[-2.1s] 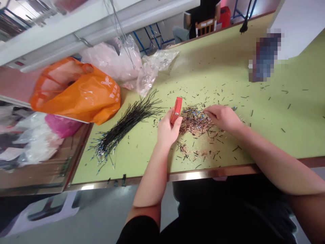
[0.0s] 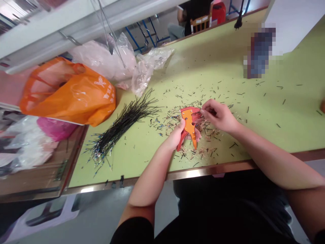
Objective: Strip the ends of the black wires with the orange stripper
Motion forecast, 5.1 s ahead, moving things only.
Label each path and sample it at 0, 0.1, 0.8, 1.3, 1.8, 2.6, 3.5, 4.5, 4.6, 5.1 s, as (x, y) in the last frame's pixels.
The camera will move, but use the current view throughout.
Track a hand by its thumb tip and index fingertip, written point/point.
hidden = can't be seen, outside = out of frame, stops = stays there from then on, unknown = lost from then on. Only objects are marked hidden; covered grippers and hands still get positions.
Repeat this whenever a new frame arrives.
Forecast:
orange and red wire stripper: (189, 124) (190, 125) (191, 126) (187, 124) (186, 123) (158, 112) (185, 121) (182, 122) (177, 121) (182, 120)
short black wire: (200, 111) (201, 112) (203, 114) (200, 111) (201, 110) (223, 85) (205, 106) (206, 105) (209, 105) (204, 114)
left hand: (183, 116)/(201, 124) (185, 117)/(202, 126) (185, 118)/(202, 131) (184, 117)/(195, 129) (182, 114)/(190, 132) (146, 105)/(163, 112) (184, 120)/(191, 123) (175, 114)/(187, 127) (161, 111)/(174, 121) (175, 112)/(189, 121)
right hand: (202, 112)/(205, 113) (206, 113)/(206, 113) (206, 116)/(206, 111) (201, 112)/(210, 118) (202, 111)/(209, 118) (215, 99)/(215, 107) (208, 107)/(210, 114) (210, 103)/(214, 114) (219, 97)/(228, 108) (208, 113)/(207, 122)

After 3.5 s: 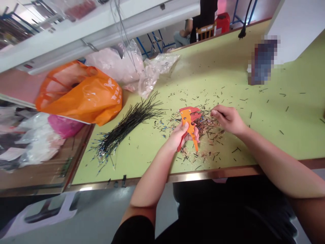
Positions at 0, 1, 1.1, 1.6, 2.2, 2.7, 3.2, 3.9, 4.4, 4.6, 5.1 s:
orange and red wire stripper: (188, 124) (185, 125) (181, 124) (185, 124) (188, 127) (187, 127) (189, 127) (190, 126) (191, 121) (192, 124) (187, 118)
short black wire: (209, 110) (210, 110) (213, 110) (208, 118) (203, 120) (199, 120) (200, 120) (200, 118) hidden hidden hidden
left hand: (188, 123)/(194, 126) (180, 117)/(191, 130) (166, 114)/(178, 124) (179, 115)/(193, 124) (176, 116)/(195, 129) (174, 116)/(194, 131) (175, 116)/(194, 134) (177, 115)/(190, 135) (192, 126)/(187, 119) (195, 131)/(188, 120) (190, 124)/(183, 115)
right hand: (211, 112)/(213, 119) (214, 107)/(217, 119) (223, 103)/(231, 113) (211, 117)/(211, 126) (203, 121)/(204, 128) (199, 122)/(200, 127) (197, 123)/(197, 127) (198, 120)/(201, 126) (201, 115)/(197, 110) (204, 115)/(197, 108) (245, 80)/(259, 65)

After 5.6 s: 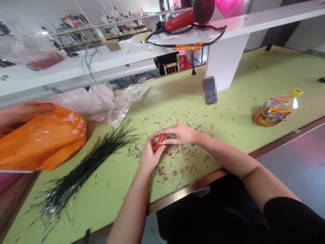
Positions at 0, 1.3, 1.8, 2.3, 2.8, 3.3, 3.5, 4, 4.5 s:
orange and red wire stripper: (159, 142) (170, 125) (174, 123) (173, 125) (171, 129) (162, 130) (162, 130) (160, 131) (167, 133)
right hand: (162, 142)/(157, 133) (174, 120)/(177, 121) (179, 117)/(181, 120) (178, 120)/(179, 122) (173, 121)/(173, 122) (175, 129)/(175, 123) (173, 129)/(173, 129) (182, 117)/(179, 117) (182, 117)/(179, 119)

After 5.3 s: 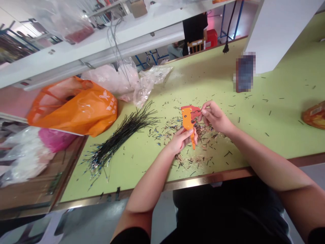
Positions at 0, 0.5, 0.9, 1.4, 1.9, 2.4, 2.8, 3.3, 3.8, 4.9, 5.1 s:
orange and red wire stripper: (188, 122) (188, 122) (187, 119) (166, 115) (188, 125) (187, 124) (186, 123) (185, 119) (185, 121) (187, 121) (188, 122)
short black wire: (200, 111) (199, 111) (201, 107) (211, 98) (197, 119) (197, 119) (196, 118) (203, 108) (199, 109) stops
left hand: (194, 130)/(195, 134) (196, 127)/(193, 137) (188, 126)/(193, 136) (165, 115)/(172, 120) (185, 132)/(198, 136) (190, 130)/(193, 140) (191, 125)/(189, 139) (187, 125)/(183, 124) (182, 121)/(195, 129) (186, 124)/(196, 130) (186, 125)/(196, 132)
right hand: (201, 109)/(203, 112) (202, 112)/(204, 119) (204, 109)/(202, 114) (213, 96)/(213, 104) (194, 120)/(195, 125) (194, 121)/(193, 125) (193, 120)/(191, 124) (203, 107)/(202, 111) (202, 108)/(200, 112) (201, 114)/(197, 113) (202, 112)/(202, 111)

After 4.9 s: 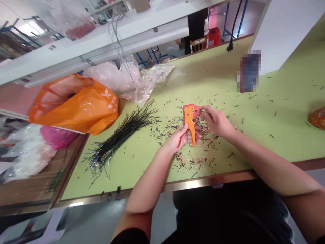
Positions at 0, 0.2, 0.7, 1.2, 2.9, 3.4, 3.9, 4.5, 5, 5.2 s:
orange and red wire stripper: (190, 121) (190, 122) (191, 122) (190, 122) (153, 112) (184, 121) (184, 122) (184, 120) (128, 118) (166, 118)
short black wire: (200, 110) (201, 111) (202, 112) (202, 112) (229, 92) (203, 108) (202, 109) (206, 104) (209, 102) (211, 102)
left hand: (189, 124)/(198, 130) (189, 125)/(199, 133) (190, 126)/(198, 133) (189, 126)/(196, 134) (155, 112)/(158, 117) (187, 130)/(192, 132) (190, 130)/(191, 136) (186, 129)/(189, 135) (140, 116)/(138, 119) (171, 121)/(173, 123)
right hand: (204, 114)/(200, 113) (205, 112)/(205, 111) (205, 113)/(206, 112) (204, 111)/(205, 111) (224, 94)/(222, 98) (209, 108)/(205, 111) (208, 109)/(205, 112) (214, 105)/(207, 107) unknown

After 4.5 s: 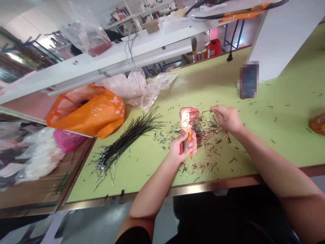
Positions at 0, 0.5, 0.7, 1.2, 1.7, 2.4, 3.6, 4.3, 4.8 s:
orange and red wire stripper: (187, 125) (135, 123) (170, 123) (185, 129) (186, 130) (186, 127) (187, 132) (188, 132) (185, 130)
left hand: (188, 134)/(192, 139) (146, 121)/(145, 124) (174, 126)/(177, 128) (188, 140)/(195, 140) (192, 139)/(194, 143) (186, 135)/(189, 139) (188, 144)/(197, 144) (194, 140)/(193, 146) (188, 134)/(190, 142)

